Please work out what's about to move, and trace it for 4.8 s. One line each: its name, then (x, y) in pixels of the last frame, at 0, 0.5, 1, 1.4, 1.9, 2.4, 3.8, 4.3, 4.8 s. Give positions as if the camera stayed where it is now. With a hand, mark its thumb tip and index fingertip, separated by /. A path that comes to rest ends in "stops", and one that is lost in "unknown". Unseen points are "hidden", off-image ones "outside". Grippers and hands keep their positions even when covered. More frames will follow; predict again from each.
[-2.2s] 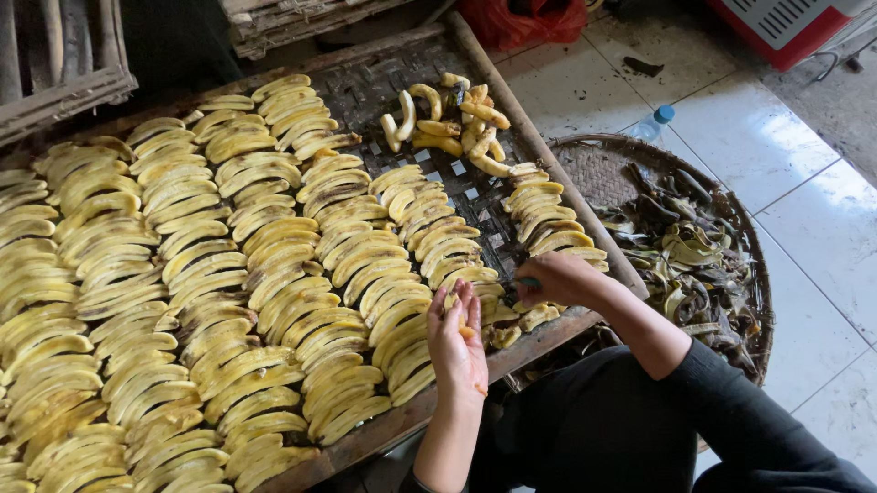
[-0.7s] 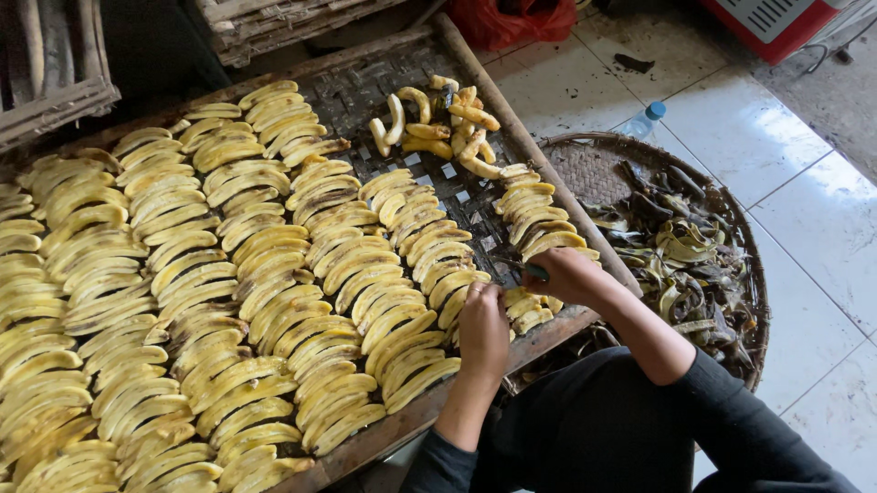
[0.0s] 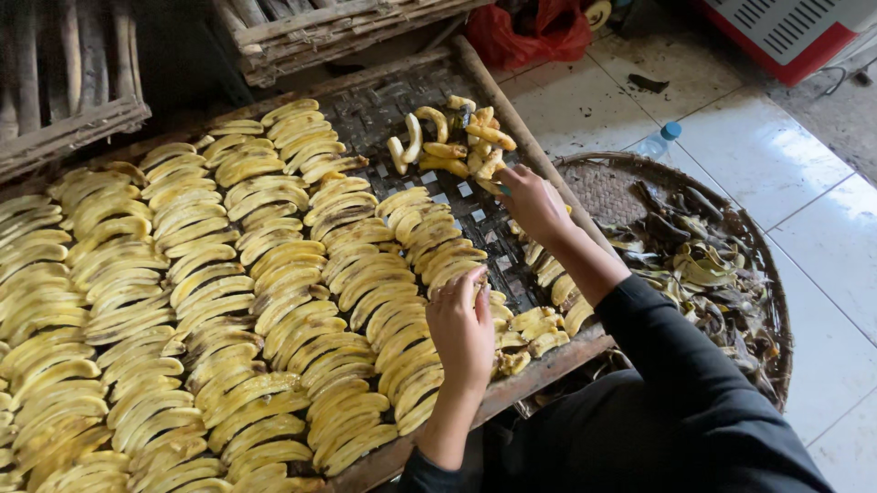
knife with teal handle: (502, 189) (511, 175) (522, 159) (503, 295) (495, 324) (504, 307) (509, 307) (537, 275) (533, 258)
short brownish peeled banana: hidden (490, 177) (495, 193) (464, 273) (463, 292) (485, 306) (485, 321) (449, 315) (500, 275)
left hand: (488, 289)/(482, 271) (455, 275)/(457, 269) (436, 249)/(435, 232) (437, 249)/(453, 232) (431, 263)/(445, 267) (466, 272)/(475, 271) (481, 281)/(507, 276) (437, 292)/(441, 274) (491, 265)/(496, 253)
right hand: (498, 196)/(500, 179) (496, 177)/(490, 166) (503, 179)/(501, 155) (521, 313)/(498, 263) (510, 332)/(486, 290) (512, 312)/(491, 272) (516, 314)/(509, 292) (532, 294)/(532, 281) (520, 281)/(512, 268)

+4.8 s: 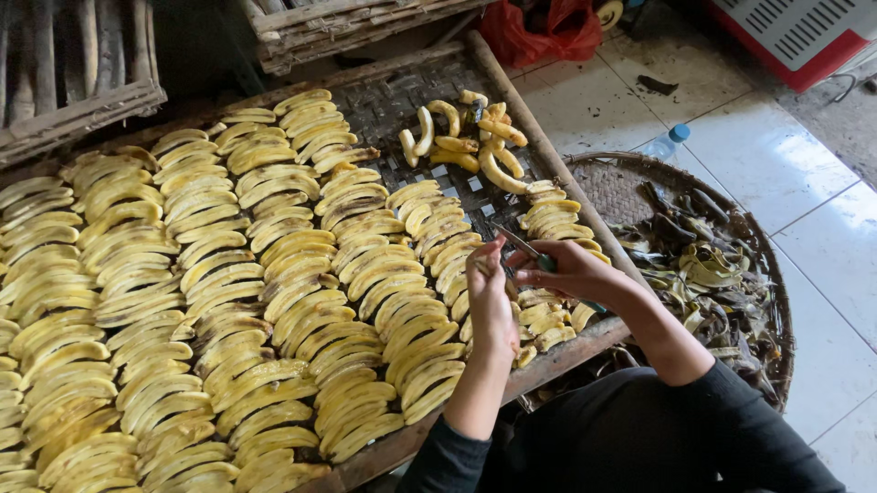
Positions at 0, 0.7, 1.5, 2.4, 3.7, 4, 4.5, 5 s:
knife with teal handle: (537, 256) (539, 261) (459, 174) (488, 303) (531, 265) (558, 239) (534, 250) (534, 247)
short brownish peeled banana: (504, 271) (529, 284) hidden hidden hidden hidden hidden hidden
pale peeled banana: (407, 147) (407, 147) (409, 143) (436, 274) (461, 281) (484, 262) (497, 273) (497, 261)
left hand: (495, 262)/(501, 249) (447, 278)/(439, 262) (406, 280)/(395, 266) (402, 255)/(420, 230) (441, 258)/(462, 237) (479, 259)/(477, 239) (478, 257)/(484, 258) (448, 262)/(456, 250)
right hand: (524, 278)/(516, 265) (534, 283)/(536, 273) (410, 152)/(424, 144) (496, 316)/(480, 263) (485, 276)/(469, 236) (535, 245)/(513, 199) (521, 267)/(527, 258) (524, 251)/(529, 248)

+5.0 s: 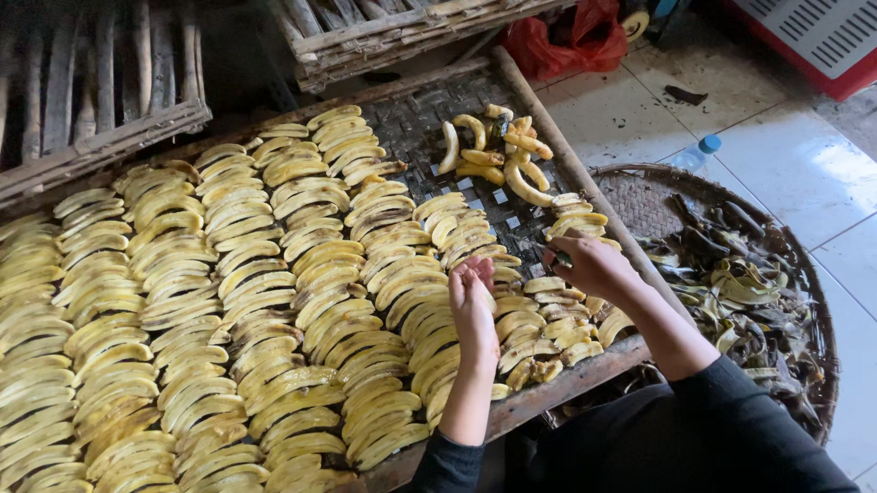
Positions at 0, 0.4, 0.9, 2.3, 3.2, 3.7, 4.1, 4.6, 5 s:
knife with teal handle: (558, 257) (550, 251) (522, 257) (488, 284) (479, 317) (472, 306) (495, 279) (523, 248) (529, 234)
long curved peeled banana: (518, 183) (518, 183) (518, 183) (424, 270) (427, 299) (442, 300) (470, 308) (475, 295) (477, 283)
left hand: (471, 271)/(479, 260) (516, 263)/(509, 246) (469, 280)/(452, 269) (388, 269)/(376, 241) (375, 289)/(406, 255) (384, 272)/(400, 259) (434, 269)/(453, 248) (472, 259)/(488, 239) (475, 243)/(497, 242)
right hand: (548, 261)/(553, 258) (528, 274)/(520, 264) (528, 273)/(520, 253) (470, 301)/(459, 275) (485, 330)/(466, 292) (473, 316)/(449, 275) (478, 289)/(461, 257) (503, 276)/(492, 225) (510, 254)/(506, 233)

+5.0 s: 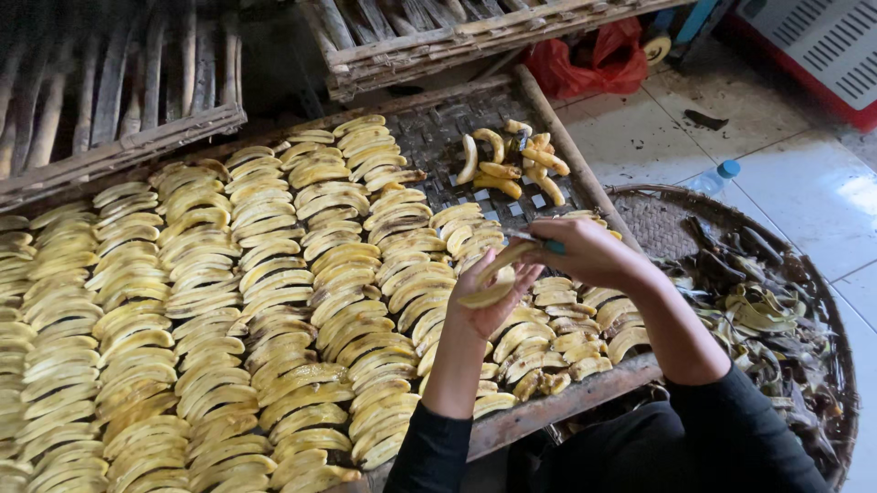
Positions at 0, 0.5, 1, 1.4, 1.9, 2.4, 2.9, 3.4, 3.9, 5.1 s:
knife with teal handle: (545, 244) (479, 187) (477, 190) (499, 195) (539, 176) (547, 188) (526, 170) (530, 185) (552, 208) (523, 338)
long curved peeled banana: (491, 290) (419, 323) (431, 316) (435, 230) (426, 198) (450, 198) stops
dark yellow peeled banana: (497, 185) (497, 185) (497, 185) (497, 185) (497, 185) (497, 185) (490, 186) (497, 186) (496, 231) (468, 289)
left hand: (490, 251)/(512, 251) (419, 282)/(416, 269) (411, 279)/(411, 269) (406, 214)/(400, 204) (393, 191)/(384, 184) (427, 194)/(426, 177) (449, 217)/(449, 199) (489, 233)/(486, 223) (468, 233)/(505, 214) (475, 257)/(485, 252)
right hand: (525, 263)/(522, 242) (468, 194)/(470, 188) (467, 197)/(473, 192) (473, 195)/(477, 208) (515, 193)/(516, 191) (509, 206)/(521, 189) (496, 213)/(518, 207) (506, 190)/(511, 198) (529, 223)/(523, 231) (539, 351)/(520, 299)

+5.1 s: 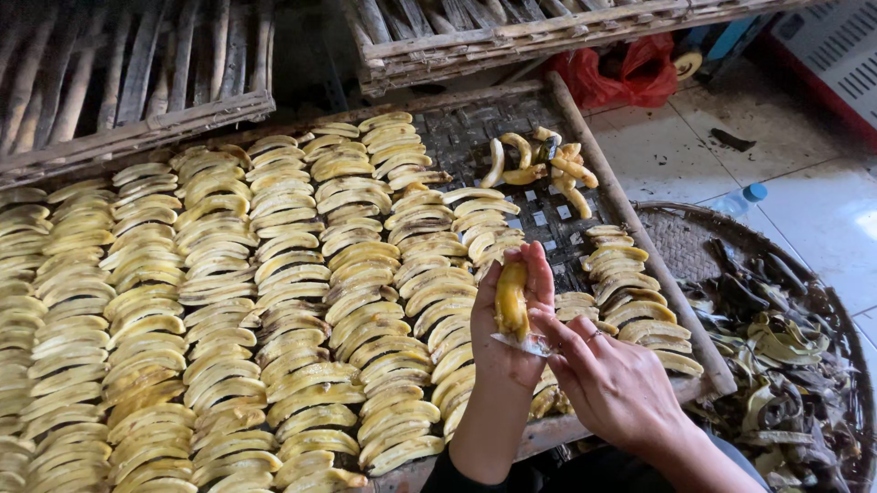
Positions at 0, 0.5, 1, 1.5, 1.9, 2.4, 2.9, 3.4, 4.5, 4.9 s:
knife with teal handle: (540, 349) (555, 334) (576, 300) (595, 268) (590, 261) (565, 283) (575, 266) (578, 263) (586, 251) (576, 247)
dark yellow peeled banana: (513, 301) (526, 316) (531, 322) (529, 320) (560, 304) (550, 307) (495, 317) (538, 269) (542, 242) (539, 248)
left hand: (495, 263)/(507, 258) (505, 274)/(519, 267) (505, 286)/(525, 271) (509, 283)/(543, 265) (531, 260)/(545, 234) (503, 270)/(521, 247) (448, 283)/(463, 260) (506, 243)/(512, 230) (544, 254)/(534, 240) (532, 247)/(530, 246)
right hand: (555, 364)/(540, 309) (559, 350)/(540, 293) (554, 326)/(543, 277) (583, 278)/(599, 236) (552, 279)/(570, 289) (546, 290)/(560, 290) (559, 281)/(559, 272) (555, 275)/(550, 279) (555, 275)/(557, 242) (553, 271)/(557, 246)

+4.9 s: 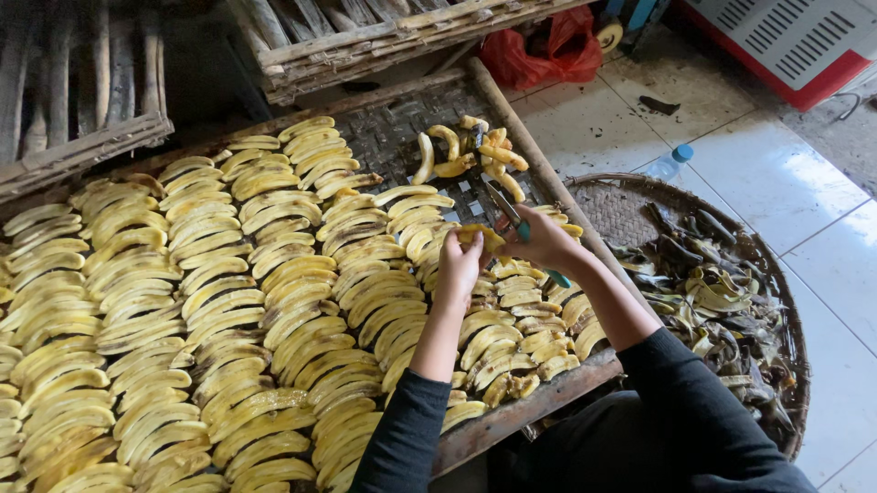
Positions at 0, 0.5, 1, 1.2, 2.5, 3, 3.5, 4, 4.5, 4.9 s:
knife with teal handle: (521, 229) (527, 235) (513, 179) (537, 176) hidden hidden hidden (521, 298) (490, 303) (527, 280)
dark yellow peeled banana: (480, 236) (499, 253) (506, 253) (506, 253) (506, 253) (506, 253) (506, 253) (506, 253) (506, 253) hidden
slender peeled banana: (508, 183) (508, 183) (501, 177) (514, 188) (459, 296) (482, 316) (469, 352) (454, 355) (458, 322) (465, 326)
left hand: (479, 234)/(477, 233) (474, 256)/(479, 251) (471, 244)/(470, 235) (472, 243)/(469, 235) (429, 243)/(445, 256) (464, 258)/(479, 269) (470, 313)/(490, 293) (452, 305)/(448, 279) (427, 299)/(406, 280) (457, 288)/(477, 273)
right hand: (501, 255)/(502, 230) (520, 249)/(519, 240) (507, 194)/(519, 186) (518, 197)/(540, 206) (508, 327)/(492, 285) (513, 309)/(500, 265) (525, 299)/(523, 265) (498, 308)/(509, 310) (464, 322)/(471, 321) (507, 283)/(492, 267)

